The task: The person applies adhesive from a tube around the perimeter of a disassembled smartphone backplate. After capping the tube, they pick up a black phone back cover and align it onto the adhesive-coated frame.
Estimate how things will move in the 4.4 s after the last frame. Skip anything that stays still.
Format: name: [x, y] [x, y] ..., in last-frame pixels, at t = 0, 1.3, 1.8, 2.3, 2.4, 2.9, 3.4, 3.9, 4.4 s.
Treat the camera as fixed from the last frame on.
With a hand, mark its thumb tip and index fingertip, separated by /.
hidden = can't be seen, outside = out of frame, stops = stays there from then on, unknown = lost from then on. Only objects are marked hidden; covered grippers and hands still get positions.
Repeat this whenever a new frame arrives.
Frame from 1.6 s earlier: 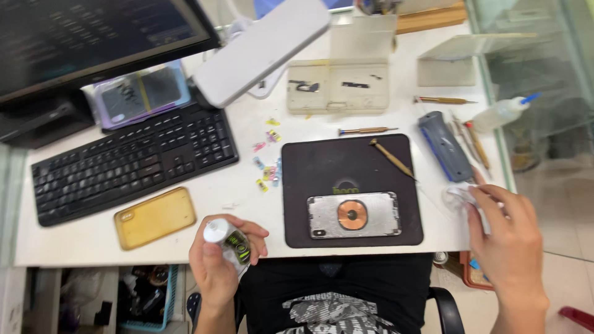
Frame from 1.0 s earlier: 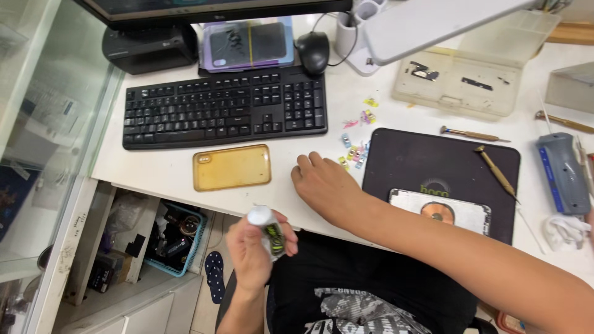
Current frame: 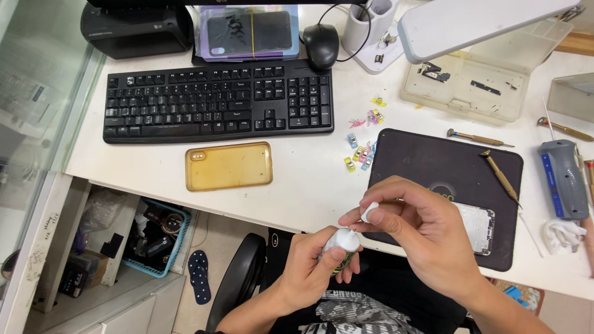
silver adhesive tube: [342, 249] [351, 252] [352, 251] [355, 249] [355, 248] [345, 241] [321, 182] [319, 171] [319, 171]
small white tube cap: [369, 212] [380, 224] [380, 222] [381, 219] [383, 219] [371, 225] [338, 157] [314, 135] [314, 135]
left hand: [344, 246]/[357, 250] [356, 251]/[366, 255] [357, 250]/[367, 257] [360, 248]/[368, 255] [361, 249]/[369, 255] [354, 245]/[356, 249] [332, 201]/[312, 166] [217, 31]/[202, 42] [250, 36]/[227, 2]
right hand: [375, 211]/[365, 206] [383, 228]/[374, 220] [382, 223]/[375, 219] [387, 219]/[377, 214] [387, 221]/[378, 215] [369, 227]/[370, 218] [334, 144]/[356, 157] [317, 113]/[331, 115] [272, 45]/[271, 10]

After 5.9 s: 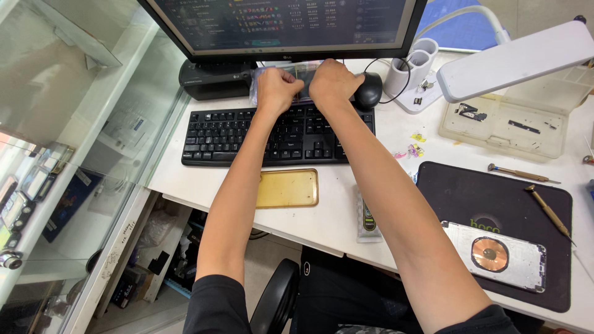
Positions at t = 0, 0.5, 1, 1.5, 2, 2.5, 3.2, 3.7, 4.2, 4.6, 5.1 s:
black phone back cover: [306, 82] [311, 83] [338, 94] [461, 200] outside outside outside outside outside outside outside
clear plastic sleeve: [304, 81] [309, 82] [333, 92] [450, 192] outside outside [379, 173] [318, 149] stops
left hand: [300, 83]/[293, 85] [296, 81]/[290, 76] [294, 89]/[290, 84] [304, 106]/[291, 95] [424, 286]/[436, 269] [439, 327]/[448, 308] outside outside [363, 313]/[378, 295] outside/[396, 316] outside/[391, 288]
right hand: [324, 82]/[327, 78] [336, 82]/[339, 77] [369, 84]/[378, 85] [527, 213]/[540, 173] outside/[584, 310] outside [417, 159]/[405, 153] outside outside/[447, 319] outside outside

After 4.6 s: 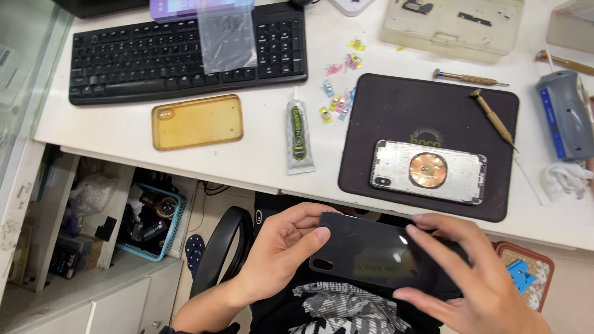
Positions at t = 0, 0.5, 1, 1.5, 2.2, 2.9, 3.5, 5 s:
black phone back cover: [373, 252] [369, 245] [362, 248] [402, 254] [448, 223] [421, 207] [419, 209] [419, 214]
left hand: [324, 233]/[339, 216] [323, 233]/[333, 190] [330, 272]/[357, 186] [368, 296]/[364, 201] [374, 238]/[374, 163] [375, 228]/[379, 166] [376, 227]/[379, 169] [374, 222]/[378, 176]
right hand: [401, 294]/[413, 230] [370, 288]/[411, 225] [355, 289]/[396, 232] [418, 293]/[441, 228] [462, 259]/[490, 194] [435, 251]/[450, 189] [436, 255]/[448, 193] [438, 266]/[451, 201]

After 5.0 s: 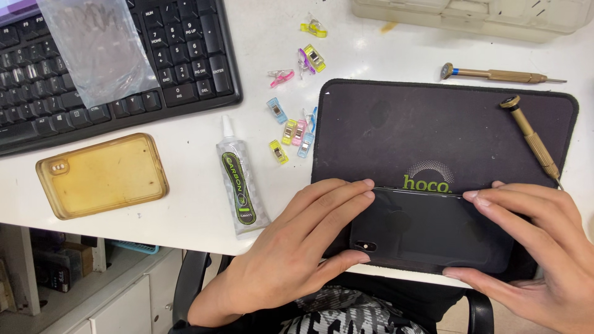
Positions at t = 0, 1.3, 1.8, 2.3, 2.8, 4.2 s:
left hand: [367, 260]/[370, 196] [362, 259]/[367, 199] [358, 257]/[356, 201] [357, 257]/[354, 201] [358, 255]/[361, 195] [400, 252]/[414, 201]
right hand: [455, 274]/[479, 199] [444, 272]/[468, 207] [442, 270]/[467, 202] [441, 274]/[462, 201] [440, 264]/[464, 198] [421, 254]/[457, 189]

